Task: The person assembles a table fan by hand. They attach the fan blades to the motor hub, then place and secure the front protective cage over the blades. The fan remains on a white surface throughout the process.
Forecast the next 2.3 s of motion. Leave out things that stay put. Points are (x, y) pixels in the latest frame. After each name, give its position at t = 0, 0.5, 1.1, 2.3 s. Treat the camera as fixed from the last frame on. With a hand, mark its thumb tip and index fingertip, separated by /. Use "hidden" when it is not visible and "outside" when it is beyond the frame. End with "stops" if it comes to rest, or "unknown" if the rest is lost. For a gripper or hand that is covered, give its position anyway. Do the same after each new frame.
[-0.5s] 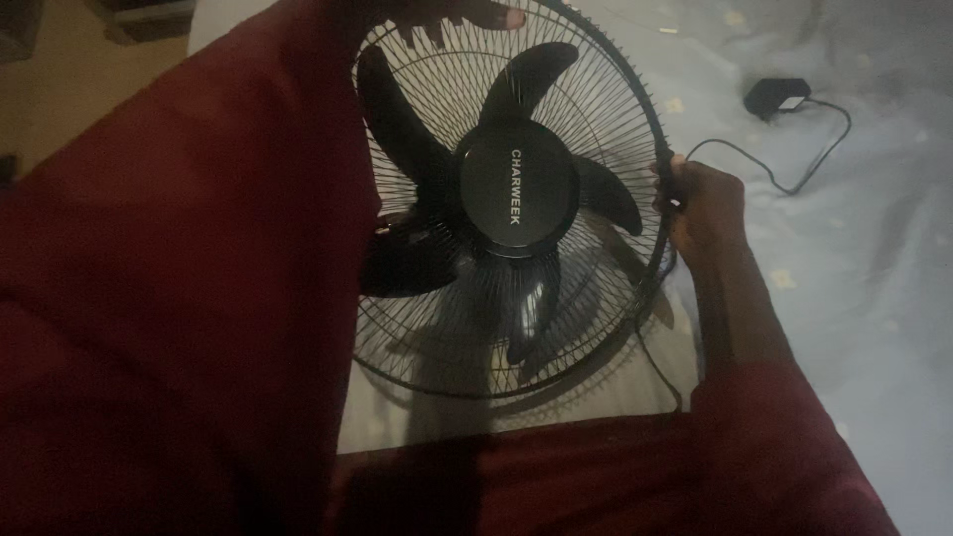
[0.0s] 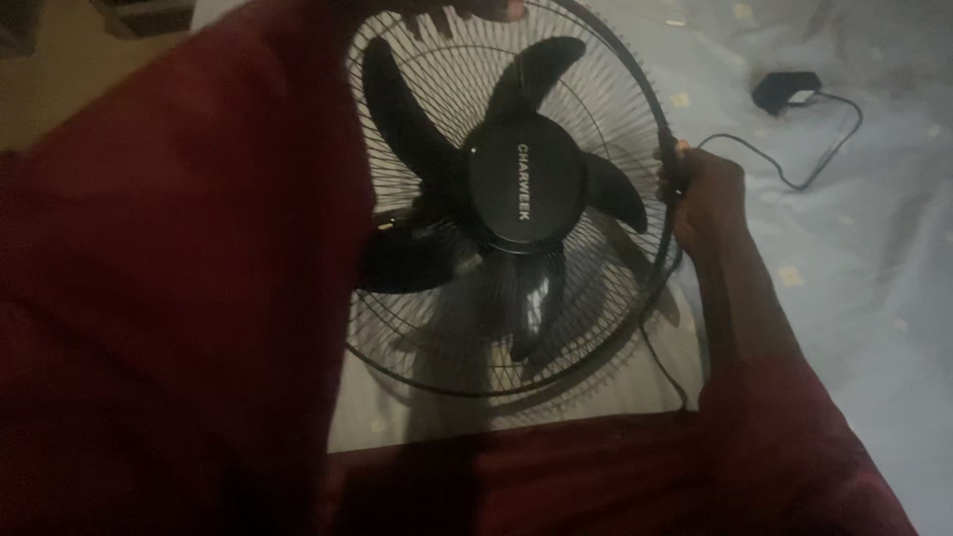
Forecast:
black table fan with wire cage: (515, 189) (513, 194) (524, 208) (511, 206)
right hand: (674, 159)/(662, 156) (688, 156)/(666, 163) (701, 188)/(670, 191) (697, 185)/(664, 182)

